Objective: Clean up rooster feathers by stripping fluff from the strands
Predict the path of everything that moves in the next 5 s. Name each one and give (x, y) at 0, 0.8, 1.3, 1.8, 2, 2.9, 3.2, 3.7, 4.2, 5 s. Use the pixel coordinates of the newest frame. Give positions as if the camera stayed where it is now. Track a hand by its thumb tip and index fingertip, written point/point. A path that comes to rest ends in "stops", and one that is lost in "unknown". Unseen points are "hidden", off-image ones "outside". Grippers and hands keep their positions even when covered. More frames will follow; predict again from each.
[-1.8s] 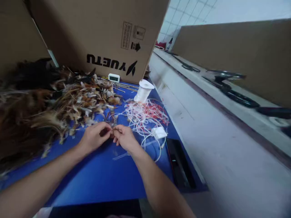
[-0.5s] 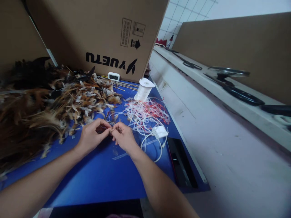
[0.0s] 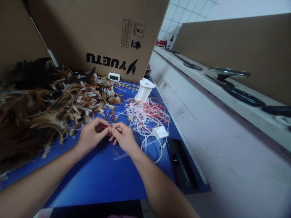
small brown feather tuft: (112, 131) (112, 132) (111, 131) (112, 132) (113, 131) (113, 135) (113, 136) (115, 138) (114, 140) (113, 141)
left hand: (110, 128)/(108, 127) (110, 129)/(108, 127) (110, 128)/(106, 125) (112, 129)/(108, 127) (112, 130)/(109, 128) (110, 127)/(106, 124) (109, 126)/(105, 124) (111, 131)/(114, 130) stops

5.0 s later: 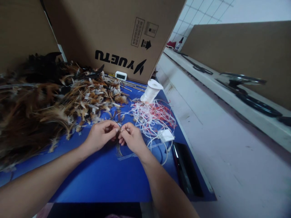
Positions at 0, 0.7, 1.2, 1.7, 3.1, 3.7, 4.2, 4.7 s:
right hand: (120, 130)/(121, 132) (123, 129)/(123, 126) (124, 128)/(123, 129) (124, 128)/(123, 129) (122, 126)/(123, 129) (121, 127)/(123, 130) (125, 125)/(125, 128) (125, 126)/(126, 127)

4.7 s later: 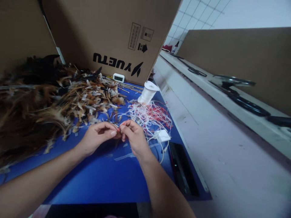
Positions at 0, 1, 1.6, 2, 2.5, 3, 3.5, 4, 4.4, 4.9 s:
small brown feather tuft: (118, 137) (117, 133) (118, 133) (118, 132) (118, 133) (118, 136) (119, 137) (118, 137) (118, 137) (123, 145)
right hand: (121, 126)/(122, 128) (117, 128)/(118, 129) (118, 127)/(119, 128) (118, 128)/(119, 128) (121, 128)/(121, 128) (118, 130)/(116, 131) (121, 132)/(118, 135) (119, 136)/(118, 138) stops

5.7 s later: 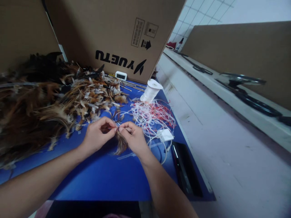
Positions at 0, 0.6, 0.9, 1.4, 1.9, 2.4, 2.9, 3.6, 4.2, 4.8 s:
left hand: (116, 129)/(114, 128) (118, 129)/(114, 126) (118, 129)/(113, 126) (118, 128)/(113, 124) (119, 128)/(113, 125) (118, 129)/(113, 125) (119, 129)/(114, 125) (117, 127)/(111, 123) (116, 126)/(110, 123) (114, 123)/(108, 120)
right hand: (120, 128)/(120, 130) (118, 129)/(119, 130) (119, 129)/(120, 132) (118, 129)/(119, 131) (120, 128)/(121, 132) (118, 129)/(119, 131) (120, 130)/(120, 133) (125, 127)/(124, 129) (129, 127)/(127, 127) (128, 127)/(125, 128)

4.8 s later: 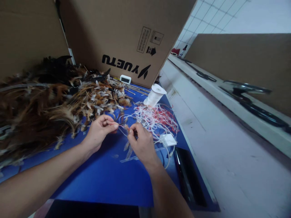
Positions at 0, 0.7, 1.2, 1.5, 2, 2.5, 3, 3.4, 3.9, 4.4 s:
small brown feather tuft: (129, 144) (128, 147) (119, 120) (120, 118) (119, 118) (71, 105) outside outside hidden hidden
left hand: (119, 125)/(113, 122) (123, 132)/(123, 134) (116, 122)/(112, 126) (114, 118)/(111, 123) (115, 120)/(112, 123) (64, 119)/(58, 118) outside outside (93, 132)/(101, 128) (120, 129)/(120, 119)
right hand: (132, 131)/(130, 131) (129, 132)/(126, 132) (136, 128)/(133, 126) (135, 129)/(131, 128) (132, 130)/(129, 131) (128, 132)/(127, 134) (125, 136)/(124, 138) (125, 136)/(123, 138) (124, 139)/(122, 140) (123, 139)/(121, 138)

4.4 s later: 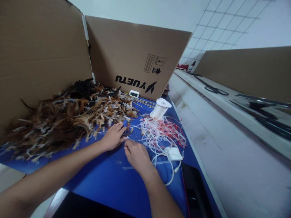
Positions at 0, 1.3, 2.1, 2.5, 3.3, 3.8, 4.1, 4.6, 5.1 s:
brown feather tuft with white fluff: hidden (131, 114) (124, 133) (124, 134) (123, 134) (123, 134) (124, 134) (125, 132) (126, 133)
left hand: (126, 137)/(127, 128) (127, 111)/(128, 111) (120, 133)/(120, 130) (119, 132)/(122, 130) (117, 133)/(117, 131) (116, 131)/(118, 130) (121, 139)/(127, 133) (120, 135)/(122, 137) (121, 138)/(120, 144)
right hand: (127, 147)/(125, 146) (127, 147)/(126, 147) (130, 142)/(129, 135) (134, 139)/(133, 133) (127, 139)/(127, 136) (130, 138)/(128, 141) (127, 139)/(125, 142) (130, 136)/(131, 137) (127, 138)/(130, 130)

